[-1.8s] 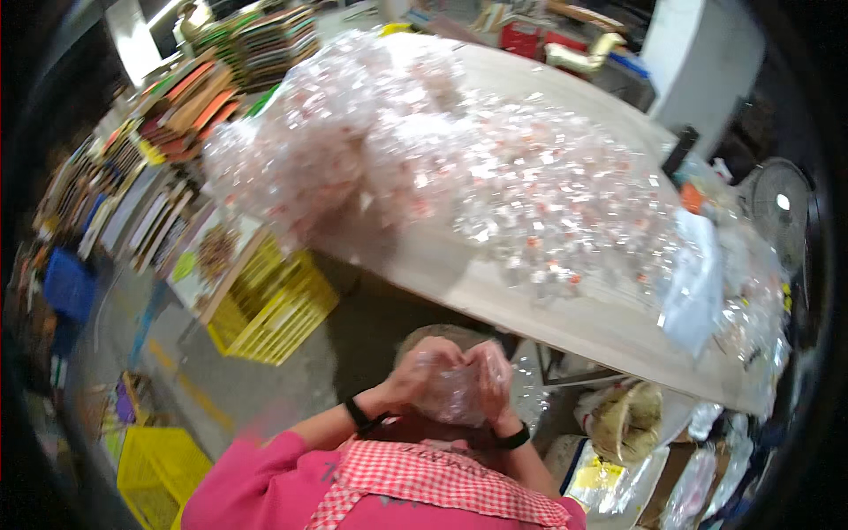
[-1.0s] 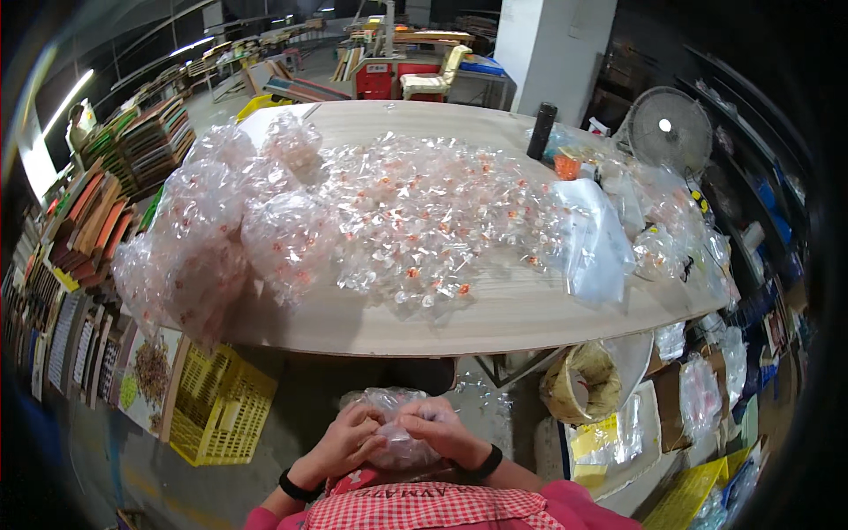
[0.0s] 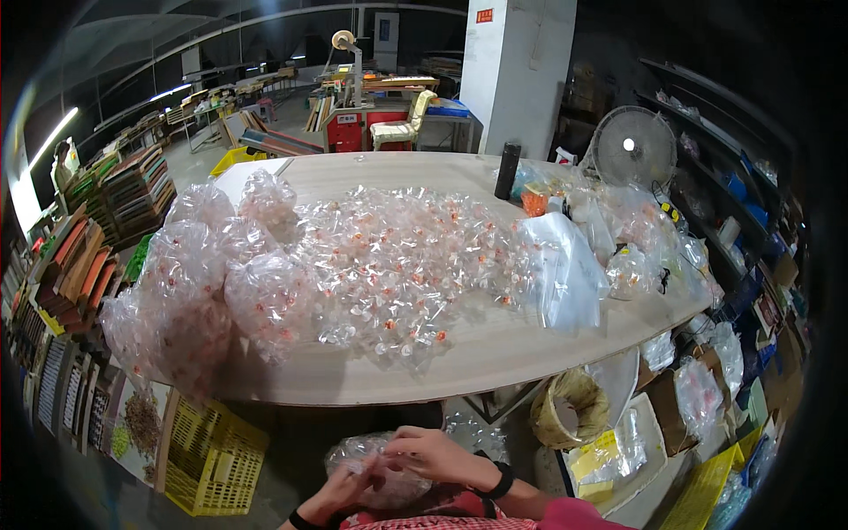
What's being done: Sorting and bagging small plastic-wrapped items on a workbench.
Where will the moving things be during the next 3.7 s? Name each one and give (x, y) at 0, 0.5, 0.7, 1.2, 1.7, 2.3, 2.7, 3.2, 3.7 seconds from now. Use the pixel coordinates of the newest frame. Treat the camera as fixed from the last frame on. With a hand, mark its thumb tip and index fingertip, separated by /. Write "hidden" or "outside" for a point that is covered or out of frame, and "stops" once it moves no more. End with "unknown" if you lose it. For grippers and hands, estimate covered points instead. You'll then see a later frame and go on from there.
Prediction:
left hand: (371, 460)/(389, 466) (380, 493)/(390, 484) (370, 498)/(385, 488) (364, 465)/(356, 460) (339, 500)/(327, 504) (371, 468)/(378, 467) (373, 471)/(375, 479) (367, 480)/(371, 471) (367, 474)/(369, 472)
right hand: (390, 467)/(380, 449) (391, 458)/(376, 442) (379, 462)/(359, 450) (381, 463)/(367, 454) (414, 461)/(407, 455) (377, 468)/(373, 460) (383, 468)/(360, 455) (394, 475)/(379, 467) (376, 463)/(352, 443)

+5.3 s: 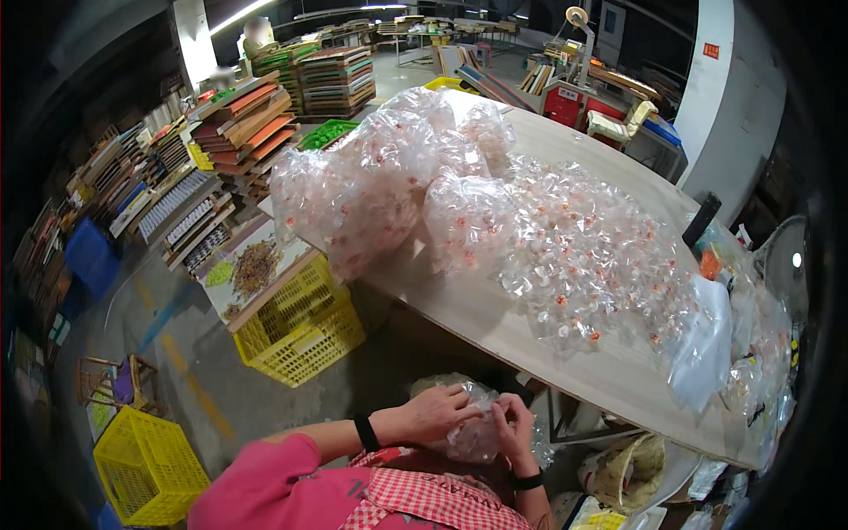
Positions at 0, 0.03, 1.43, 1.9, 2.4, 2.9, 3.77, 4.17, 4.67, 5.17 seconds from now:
filled clear plastic bag: (461, 419) (462, 419) (469, 414) (469, 413) (467, 419) (465, 417) (575, 206) (560, 118) (529, 137) (529, 137)
pile of small plastic-wrapped items: (594, 254) (594, 254) (594, 254) (594, 254) (594, 254) (594, 254) (594, 254) (594, 254) (582, 279) (600, 280)
left hand: (456, 425)/(480, 413) (457, 426)/(480, 415) (465, 407)/(477, 390) (471, 407)/(479, 389) (461, 411)/(474, 393) (462, 412)/(476, 397) (595, 128)/(597, 125) (553, 99)/(554, 101) (516, 157)/(508, 151) (590, 190)/(588, 186)
right hand: (490, 407)/(492, 408) (496, 407)/(498, 406) (515, 423)/(513, 420) (520, 417)/(519, 414) (512, 429)/(511, 423) (510, 429)/(510, 422) (593, 402)/(596, 392) (603, 402)/(606, 392) (600, 402)/(600, 392) (595, 401)/(600, 391)

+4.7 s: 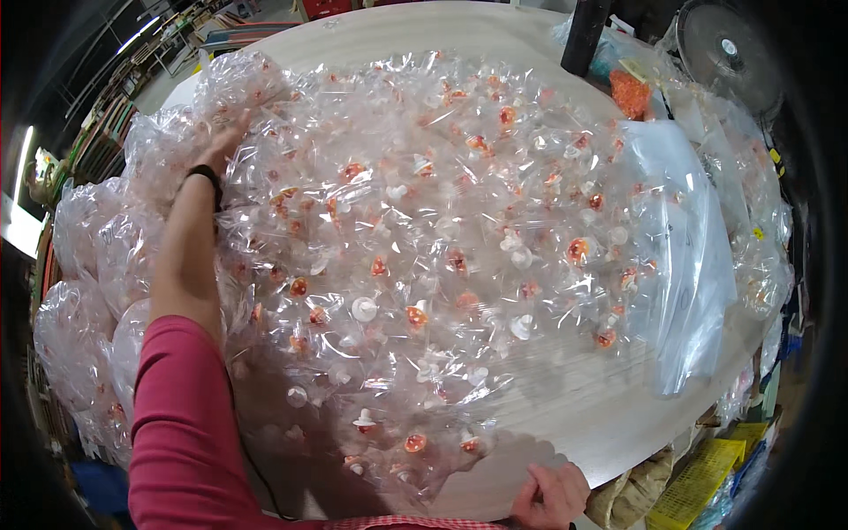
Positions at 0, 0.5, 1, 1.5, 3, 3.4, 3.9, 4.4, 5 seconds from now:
empty clear plastic bag: hidden hidden hidden hidden hidden (691, 237) (687, 235) (708, 218) (726, 189)
pile of small plastic-wrapped items: (424, 245) (445, 266) (440, 278) (444, 267) (440, 272) stops
left hand: (242, 123)/(237, 120) (346, 99)/(353, 86) (240, 185)/(219, 185) (237, 282)/(236, 269) (371, 460)/(358, 438) (404, 472)/(404, 462) (403, 478)/(412, 473) (393, 479)/(400, 474) (395, 483)/(401, 478)
right hand: (534, 478)/(529, 467) (528, 471)/(531, 456) (526, 469)/(526, 458) (528, 464)/(528, 457) (648, 458)/(669, 420) (677, 301)/(695, 287) (698, 273)/(704, 269) (744, 172)/(746, 186) (749, 145)/(755, 150)

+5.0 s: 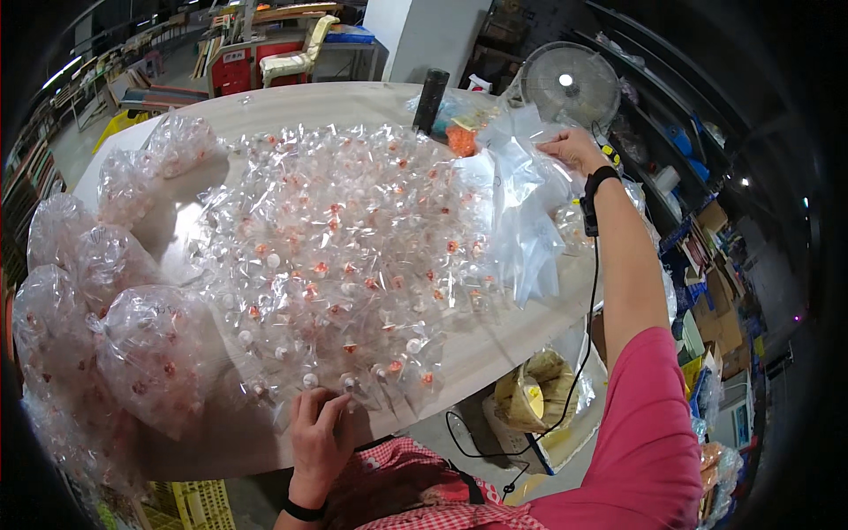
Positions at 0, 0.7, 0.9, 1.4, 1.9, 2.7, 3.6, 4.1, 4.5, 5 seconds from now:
empty clear plastic bag: (527, 179) (515, 189) (528, 141) (515, 119) (577, 82) outside (491, 500) (449, 483) (456, 517) (467, 508)
empty clear plastic bag: (527, 238) (503, 223) (521, 187) (443, 228) stops
left hand: (343, 414)/(346, 400) (345, 413)/(349, 401) (346, 413)/(350, 401) (341, 414)/(345, 405) (340, 411)/(343, 405) (530, 487)/(557, 454) (424, 480)/(418, 466) (358, 446)/(369, 455) (470, 488)/(450, 482) (425, 476)/(429, 468)
right hand: (537, 145)/(546, 146) (521, 148)/(522, 151) (555, 119)/(555, 118) (555, 121)/(555, 122) (654, 101)/(650, 102) (620, 491)/(606, 496) (541, 483)/(525, 470) (532, 465)/(526, 436) (473, 498)/(461, 467) (509, 478)/(513, 473)

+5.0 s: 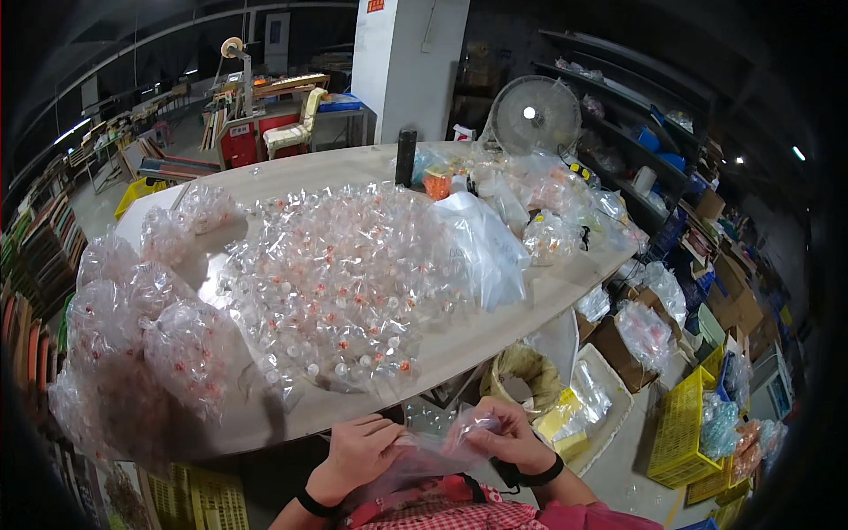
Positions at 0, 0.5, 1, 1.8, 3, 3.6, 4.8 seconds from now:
empty clear plastic bag: (431, 457) (498, 449) (496, 449) (507, 465) (521, 449) (500, 433) (518, 418)
left hand: (402, 441)/(404, 432) (482, 499)/(474, 485) (470, 467)/(470, 466) (496, 458)/(487, 457) (511, 435)/(500, 438) (472, 406)/(469, 390) (491, 395)/(486, 398)
right hand: (468, 433)/(474, 431) (525, 411)/(536, 414) (511, 478)/(508, 457) (517, 451)/(518, 448) (532, 431)/(530, 432) (537, 400)/(536, 389) (548, 374)/(541, 372)

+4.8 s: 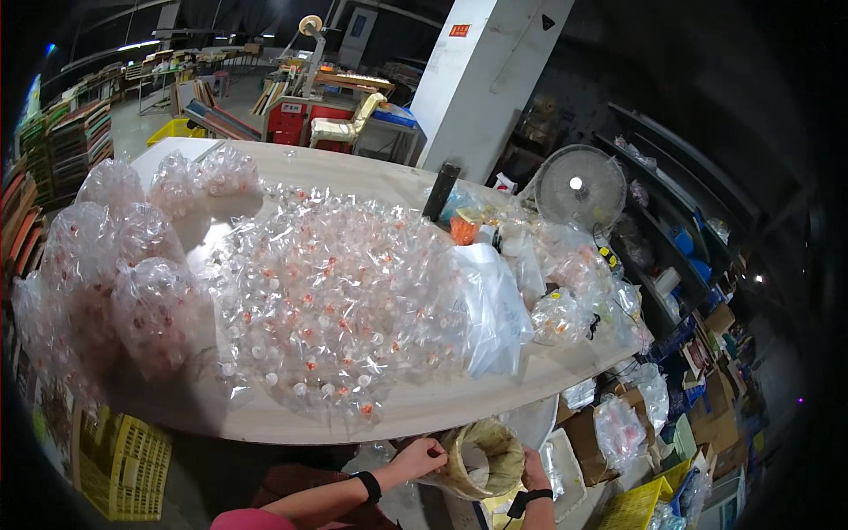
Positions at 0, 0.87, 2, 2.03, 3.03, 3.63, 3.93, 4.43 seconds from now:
empty clear plastic bag: (466, 488) (461, 491) (419, 472) stops
empty clear plastic bag: (424, 298) (424, 298) (424, 298) (424, 298) (455, 314) (530, 263) (530, 263) hidden
left hand: (447, 458)/(441, 458) (429, 471)/(426, 463) (396, 415)/(409, 374) (390, 407)/(400, 364) (367, 369)/(368, 337) (363, 373)/(368, 338) (366, 367)/(370, 334) (361, 363)/(366, 330)
right hand: (512, 451)/(505, 447) (510, 454)/(501, 451) (444, 341)/(453, 316) (432, 333)/(442, 307) (514, 289)/(514, 285) (493, 290)/(490, 282) (450, 321)/(453, 313) (432, 346)/(429, 347)

